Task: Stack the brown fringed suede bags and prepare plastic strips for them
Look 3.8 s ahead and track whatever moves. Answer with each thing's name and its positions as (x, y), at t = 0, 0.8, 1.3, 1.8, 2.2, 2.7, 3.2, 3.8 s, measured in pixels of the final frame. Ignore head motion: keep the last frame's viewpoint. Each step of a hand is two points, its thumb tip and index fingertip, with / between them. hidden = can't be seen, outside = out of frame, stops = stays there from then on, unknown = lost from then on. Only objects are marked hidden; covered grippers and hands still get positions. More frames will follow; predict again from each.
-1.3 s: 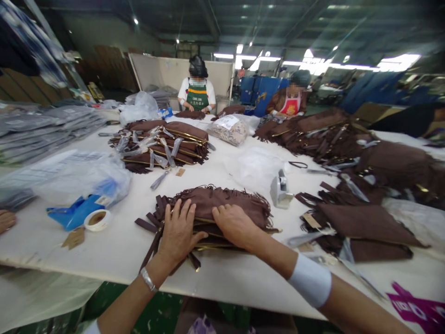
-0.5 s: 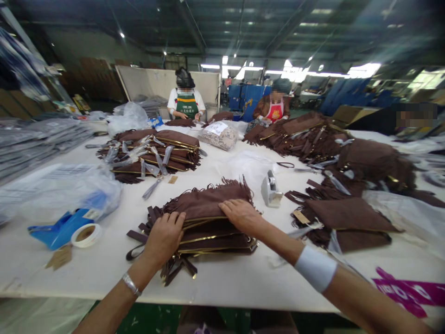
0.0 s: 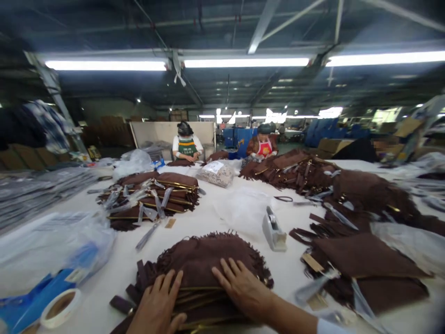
left hand: (175, 307)/(181, 270) (156, 300)/(172, 269) (177, 325)/(176, 280) (179, 320)/(180, 280) (183, 324)/(181, 281) (181, 307)/(177, 274) (182, 321)/(184, 278) (169, 321)/(182, 278)
right hand: (227, 285)/(213, 266) (223, 279)/(212, 262) (234, 303)/(220, 280) (236, 297)/(224, 272) (237, 311)/(225, 272) (234, 277)/(225, 259) (238, 330)/(226, 275) (240, 301)/(224, 269)

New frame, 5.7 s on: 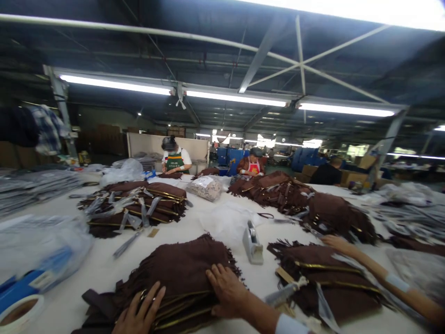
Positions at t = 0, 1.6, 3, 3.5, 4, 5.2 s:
stack of brown fringed suede bags: (177, 283) (189, 265) hidden (182, 278) stops
right hand: (212, 302)/(209, 271) (202, 264)/(203, 247) outside (284, 319)/(275, 311) (251, 272)/(249, 273) (250, 246)/(267, 243)

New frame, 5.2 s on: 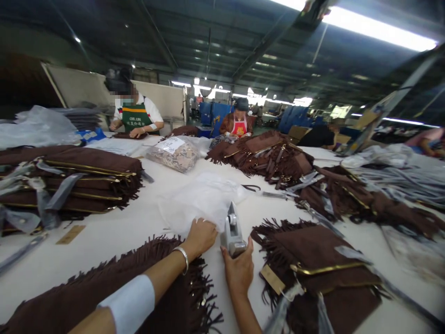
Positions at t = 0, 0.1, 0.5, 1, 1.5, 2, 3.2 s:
grey tape dispenser: (234, 232) (234, 232) (242, 231) (253, 235) (260, 240) (250, 229) (248, 229)
translucent white plastic bag: (198, 200) (198, 200) (199, 197) (200, 207) (200, 207) (206, 216) (208, 224)
left hand: (218, 230)/(215, 232) (216, 227)/(215, 233) (200, 215)/(200, 224) unknown
right hand: (226, 247)/(251, 239) (228, 247)/(250, 239) (244, 246)/(257, 243) (259, 251)/(264, 253) (269, 254)/(271, 253) (256, 242)/(265, 244) (198, 224)/(196, 223)

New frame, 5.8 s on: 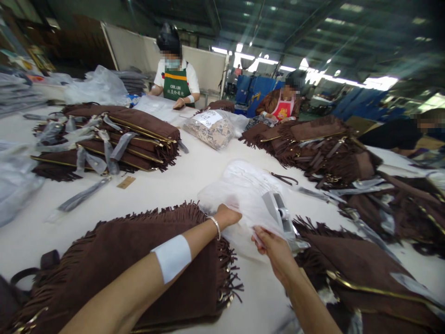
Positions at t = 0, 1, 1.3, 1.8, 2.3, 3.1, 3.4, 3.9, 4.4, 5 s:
stack of brown fringed suede bags: (136, 269) (136, 269) (136, 269) (106, 312) outside outside outside outside outside (92, 325)
translucent white plastic bag: (243, 202) (250, 209) stops
narrow clear plastic sleeve: (257, 239) hidden hidden outside hidden outside outside outside hidden outside

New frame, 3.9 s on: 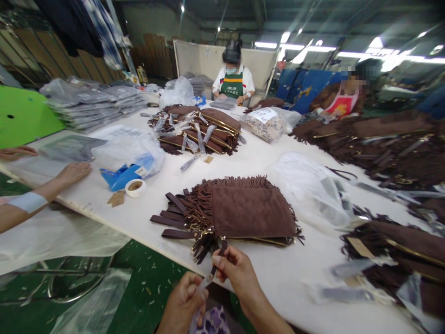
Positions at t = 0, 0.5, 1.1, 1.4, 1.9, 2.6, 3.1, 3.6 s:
narrow clear plastic sleeve: (200, 294) (204, 296) (213, 274) (215, 271) (220, 259) (222, 260) (223, 264) (223, 255)
left hand: (208, 287)/(202, 291) (213, 281)/(211, 283) (216, 261)/(218, 266) (216, 258)/(219, 256) (222, 252)/(217, 245) (225, 241)/(223, 242) (226, 236)/(223, 235) (220, 242)/(221, 242)
right hand: (215, 257)/(217, 260) (214, 257)/(219, 257) (226, 235)/(222, 248) (224, 236)/(222, 247) (225, 238)/(223, 246) (231, 238)/(227, 250) (229, 246)/(227, 251) (229, 240)/(227, 250)

